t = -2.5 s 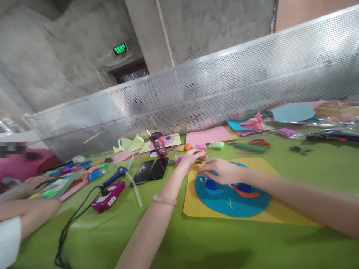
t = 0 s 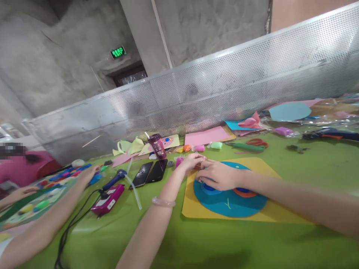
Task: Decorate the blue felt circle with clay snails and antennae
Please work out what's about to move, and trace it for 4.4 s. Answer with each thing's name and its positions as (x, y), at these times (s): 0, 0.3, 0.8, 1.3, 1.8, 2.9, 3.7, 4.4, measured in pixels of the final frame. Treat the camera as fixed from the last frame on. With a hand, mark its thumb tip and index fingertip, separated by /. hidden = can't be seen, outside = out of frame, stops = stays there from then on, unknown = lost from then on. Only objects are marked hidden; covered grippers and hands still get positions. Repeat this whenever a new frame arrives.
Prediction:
small piece of pink clay: (201, 162) (201, 162) (201, 163) (201, 162) (202, 162) (205, 157) (206, 154) (205, 154)
right hand: (202, 179)/(199, 183) (203, 183)/(203, 185) (204, 181)/(203, 185) (203, 173)/(199, 178) (205, 174)/(204, 180) (207, 157)/(206, 159) (207, 155)/(206, 157) (209, 154)/(208, 155)

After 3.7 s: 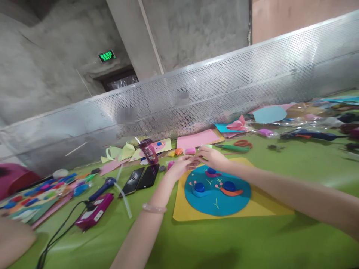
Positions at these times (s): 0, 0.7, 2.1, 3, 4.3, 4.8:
small piece of pink clay: (196, 156) (195, 156) (195, 156) (193, 157) (191, 159) (195, 164)
left hand: (196, 158)/(197, 158) (195, 157)/(195, 158) (196, 157)/(195, 158) (193, 155)/(193, 156) (193, 157)/(193, 155) (199, 165)/(199, 162)
right hand: (197, 158)/(196, 160) (199, 156)/(198, 158) (198, 156)/(193, 155) (199, 156)/(197, 158) (204, 162)/(203, 164) (205, 166)/(205, 168)

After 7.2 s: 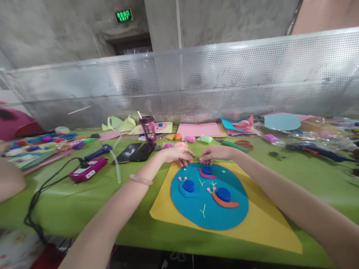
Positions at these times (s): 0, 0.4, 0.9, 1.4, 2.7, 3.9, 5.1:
small piece of pink clay: (192, 157) (192, 157) (192, 157) (192, 157) (192, 156) (194, 148) (193, 144)
left hand: (194, 159)/(194, 157) (194, 159)/(195, 157) (194, 160)/(194, 157) (194, 159)/(195, 157) (194, 159)/(194, 157) (195, 149)/(194, 149) (194, 145)/(192, 145)
right hand: (200, 162)/(201, 164) (199, 161)/(200, 164) (201, 166)/(200, 165) (202, 167)/(199, 167) (200, 167)/(203, 165) (195, 148)/(193, 149) (195, 145)/(192, 146)

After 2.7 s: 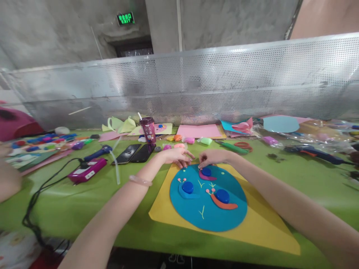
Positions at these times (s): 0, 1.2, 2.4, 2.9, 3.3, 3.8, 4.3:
small piece of pink clay: (192, 158) (194, 149) (193, 146) stops
left hand: (193, 161)/(194, 159) (195, 150)/(193, 151) (194, 146)/(191, 147) stops
right hand: (199, 169)/(202, 166) (194, 150)/(192, 150) (195, 147)/(191, 147) stops

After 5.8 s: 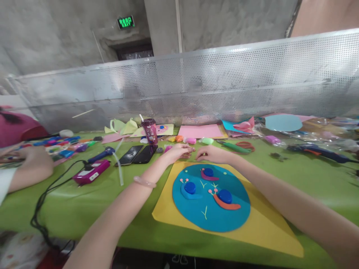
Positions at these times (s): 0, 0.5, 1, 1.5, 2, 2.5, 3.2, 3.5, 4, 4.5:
right hand: (197, 159)/(197, 162) (200, 165)/(198, 167) (200, 167)/(198, 170) (207, 163)/(198, 168) (205, 164)/(198, 168) (196, 168)/(199, 165) (194, 150)/(197, 147) (196, 148)/(194, 149) (198, 147)/(193, 144) (198, 148)/(193, 147)

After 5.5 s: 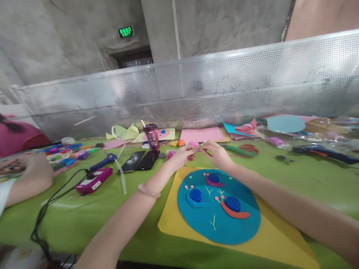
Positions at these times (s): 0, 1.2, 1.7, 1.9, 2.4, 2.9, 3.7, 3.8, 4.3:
right hand: (201, 149)/(197, 150) (203, 151)/(202, 153) (201, 151)/(199, 152) (201, 150)/(199, 152) (202, 151)/(201, 153) (201, 151)/(197, 149) (201, 150)/(199, 151) (201, 150)/(199, 151) (211, 161)/(207, 162)

